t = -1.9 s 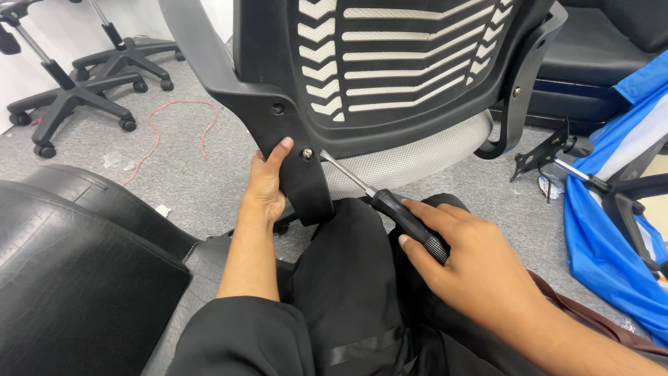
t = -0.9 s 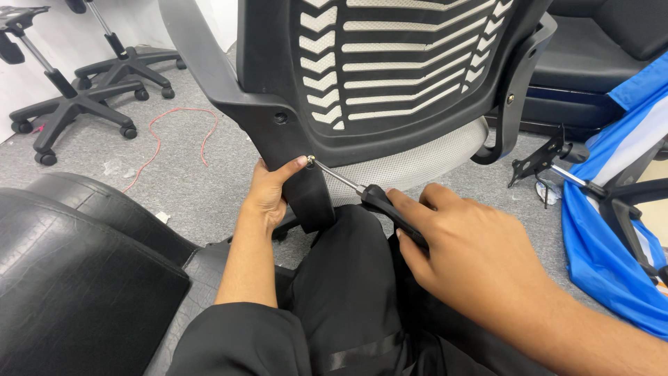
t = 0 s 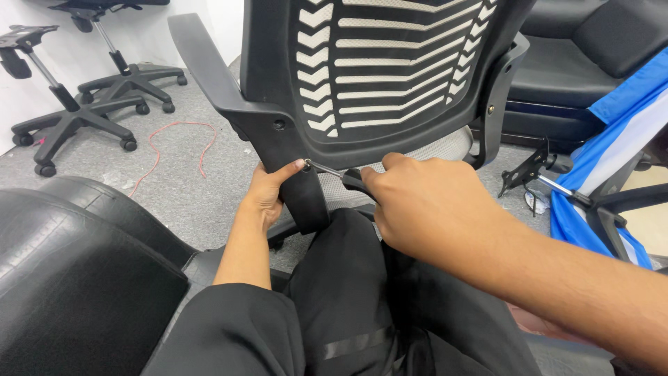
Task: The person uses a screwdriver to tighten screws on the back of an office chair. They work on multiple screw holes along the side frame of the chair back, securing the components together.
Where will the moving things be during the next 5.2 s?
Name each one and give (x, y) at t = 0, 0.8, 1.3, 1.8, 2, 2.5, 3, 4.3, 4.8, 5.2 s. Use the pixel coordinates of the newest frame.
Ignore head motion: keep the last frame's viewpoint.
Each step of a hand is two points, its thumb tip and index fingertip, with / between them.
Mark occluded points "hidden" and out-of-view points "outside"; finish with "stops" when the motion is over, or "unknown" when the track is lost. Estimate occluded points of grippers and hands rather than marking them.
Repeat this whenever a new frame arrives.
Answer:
black-handled screwdriver: (356, 181) (358, 194) (357, 178) (359, 178) (360, 178) (358, 197) (352, 207) (355, 197) (362, 201) (355, 198)
right hand: (386, 205)/(377, 182) (364, 213)/(370, 212) (372, 201)/(367, 175) (379, 200)/(377, 173) (376, 198)/(376, 168) (368, 213)/(393, 218) (361, 218)/(370, 221) (361, 213)/(377, 217) (364, 195)/(361, 214) (354, 201)/(360, 218)

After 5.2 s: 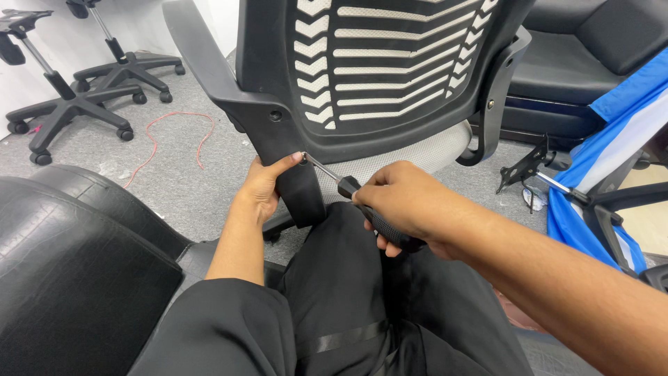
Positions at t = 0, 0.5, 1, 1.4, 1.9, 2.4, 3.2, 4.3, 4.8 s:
right hand: (352, 195)/(357, 212) (366, 190)/(384, 199) (371, 187)/(370, 207) (365, 189)/(376, 208) (359, 198)/(371, 210) (352, 196)/(374, 208) (357, 196)/(381, 207) (355, 196)/(355, 212) (353, 191)/(359, 219)

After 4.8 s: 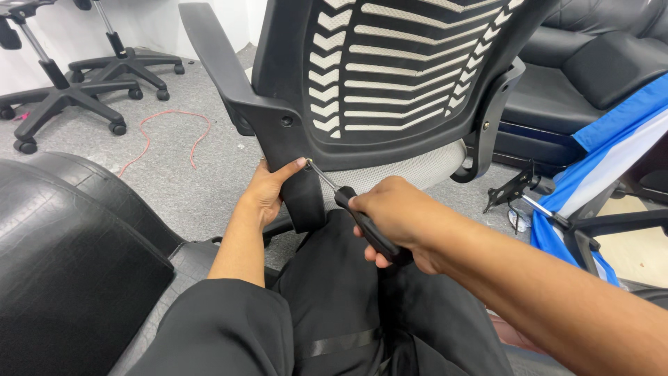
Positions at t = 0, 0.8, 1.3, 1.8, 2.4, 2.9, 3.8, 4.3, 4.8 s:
black-handled screwdriver: (350, 202) (354, 193) (351, 210) (336, 124) (323, 130) (325, 133) (322, 127) (333, 125) (319, 124)
left hand: (303, 162)/(288, 148) (301, 163)/(286, 150) (301, 161)/(287, 148) (277, 141)/(294, 148) (284, 140)/(284, 146) (286, 138)/(287, 147) (290, 143)/(290, 145) (293, 149)/(291, 150) (293, 150)/(287, 145)
right hand: (353, 199)/(357, 227) (358, 195)/(368, 218) (355, 199)/(348, 223) (311, 163)/(334, 143) (302, 158)/(325, 142) (300, 161)/(324, 144) (302, 158)/(325, 138) stops

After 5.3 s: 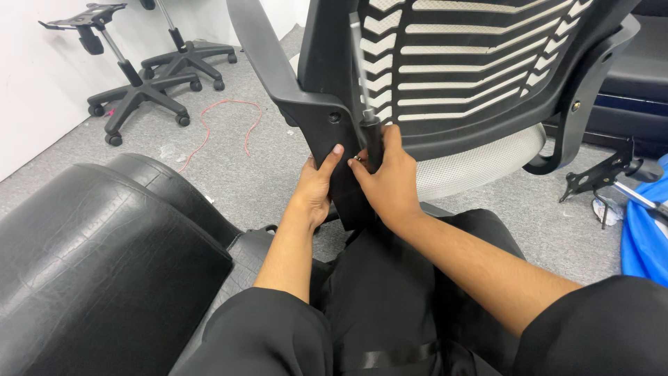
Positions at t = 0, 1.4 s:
black-handled screwdriver: (369, 120) (404, 120)
left hand: (340, 148)/(333, 144) (336, 151)/(289, 143)
right hand: (351, 158)/(377, 137) (408, 142)/(420, 96)

